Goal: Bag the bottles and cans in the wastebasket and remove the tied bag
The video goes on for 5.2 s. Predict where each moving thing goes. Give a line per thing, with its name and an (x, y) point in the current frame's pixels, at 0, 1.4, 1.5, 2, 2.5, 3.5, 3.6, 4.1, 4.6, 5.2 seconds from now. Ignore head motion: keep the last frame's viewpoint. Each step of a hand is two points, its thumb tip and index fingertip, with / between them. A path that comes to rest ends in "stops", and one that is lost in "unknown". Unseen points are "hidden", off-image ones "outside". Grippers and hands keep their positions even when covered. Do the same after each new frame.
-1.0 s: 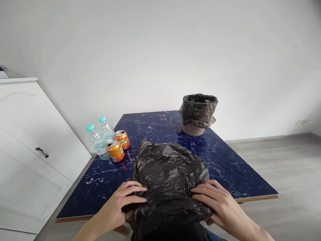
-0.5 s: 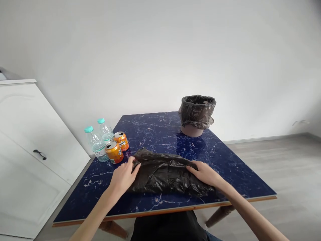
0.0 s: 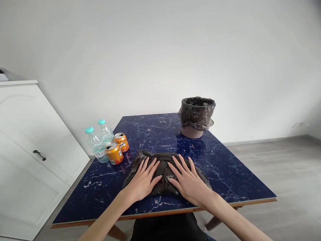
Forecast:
flat black plastic bag: (166, 174) (164, 170) (165, 169) (163, 168) (164, 168) (182, 194) (190, 184) (197, 171) (189, 171) (204, 162)
left hand: (160, 177)/(161, 160) (149, 171)/(150, 162) (158, 174)/(159, 162) (147, 168)/(147, 156) (143, 186)/(146, 186) outside/(172, 184) (164, 238)/(178, 183) (178, 168)/(181, 155) (179, 180)/(181, 160) (165, 165)/(167, 154)
right hand: (170, 179)/(167, 162) (180, 166)/(175, 154) (176, 168)/(173, 155) (175, 171)/(172, 159) (151, 210)/(149, 182) (206, 191)/(200, 186) (210, 180)/(205, 175) (205, 168)/(219, 149) (180, 169)/(180, 157) (200, 156)/(207, 147)

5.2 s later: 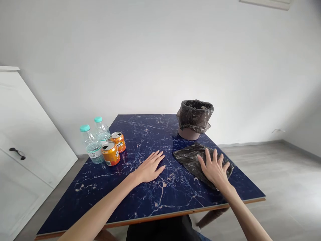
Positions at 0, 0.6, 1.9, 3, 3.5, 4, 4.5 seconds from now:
flat black plastic bag: (202, 164) (218, 160) (211, 158) stops
left hand: (164, 167)/(166, 156) (164, 167)/(167, 157) (158, 160)/(160, 154) (158, 161)/(162, 158) (154, 154)/(156, 150) (157, 142)/(156, 140) (157, 144)/(157, 143)
right hand: (198, 158)/(204, 150) (197, 153)/(203, 149) (160, 159)/(157, 153) (160, 158)/(156, 150) (165, 132)/(161, 127) (191, 102)/(189, 99) (188, 107)/(187, 108)

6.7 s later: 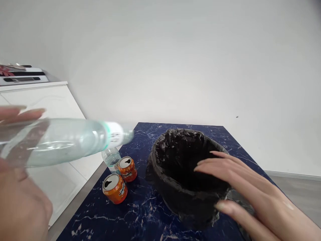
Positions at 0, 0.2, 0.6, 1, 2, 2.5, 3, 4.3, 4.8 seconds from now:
clear bottle with teal cap: hidden (157, 132) (191, 154) (182, 157) (186, 166) stops
clear bottle with teal cap: (112, 158) (112, 158) (112, 158) (112, 158) (112, 158) (113, 156) (184, 128) (205, 167) (205, 167)
right hand: (215, 198)/(201, 170) (231, 171)/(215, 149) (226, 163)/(212, 146) (220, 166)/(206, 152) (217, 156)/(205, 137) (212, 158)/(204, 139) (215, 156)/(206, 135) (229, 147)/(211, 137) (217, 159)/(199, 152)

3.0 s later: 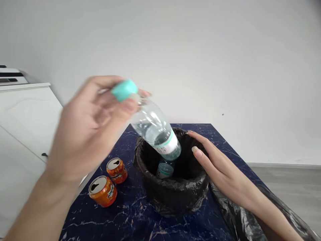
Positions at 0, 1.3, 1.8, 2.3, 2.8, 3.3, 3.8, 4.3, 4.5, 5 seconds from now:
clear bottle with teal cap: (152, 125) (185, 161) stops
orange soda can: (117, 171) (117, 171) (117, 171) (118, 161) (138, 165) (171, 172) stops
orange soda can: (103, 191) (103, 191) (103, 191) (103, 191) (103, 191) (103, 191) (103, 191) (88, 150) (128, 136) (168, 146)
left hand: (153, 107)/(146, 93) (183, 132)/(181, 128) (126, 148)/(122, 142) (121, 154)/(116, 147) unknown
right hand: (193, 151)/(188, 133) (204, 141)/(191, 134) (194, 154)/(180, 149) (193, 157)/(180, 149) (197, 153)/(185, 142) (201, 153)/(188, 145) (195, 155)/(183, 146) (193, 156)/(182, 146) (195, 154)/(183, 144) (202, 149)/(190, 139)

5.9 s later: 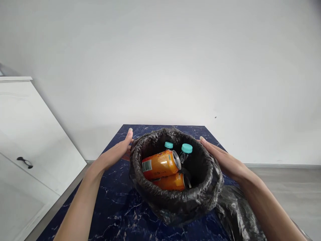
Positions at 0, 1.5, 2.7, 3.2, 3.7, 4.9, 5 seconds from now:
black bin liner: (175, 175) (178, 172) (175, 166) (172, 169) (179, 166) (179, 157) (177, 154)
left hand: (137, 134)/(143, 145) (138, 128)/(136, 124) (121, 125)/(118, 121) (133, 163)/(140, 127) (140, 137)/(154, 130) (121, 127)/(124, 126) (119, 129)/(116, 127)
right hand: (202, 141)/(192, 142) (211, 135)/(203, 129) (248, 130)/(242, 121) (222, 165)/(208, 149) (231, 148)/(241, 155) unknown

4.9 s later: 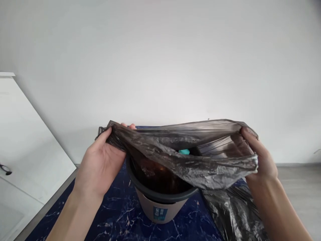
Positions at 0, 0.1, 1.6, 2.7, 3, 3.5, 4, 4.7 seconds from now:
black bin liner: (173, 157) (171, 154) (164, 159) (165, 158) (165, 157) (163, 162) (165, 157) (160, 163)
left hand: (113, 127)/(116, 125) (110, 129)/(107, 127) (111, 130)/(103, 132) (165, 167)/(152, 119) (164, 165)/(147, 130) (154, 148)/(160, 155) (154, 142)/(157, 134) (145, 141)/(150, 142)

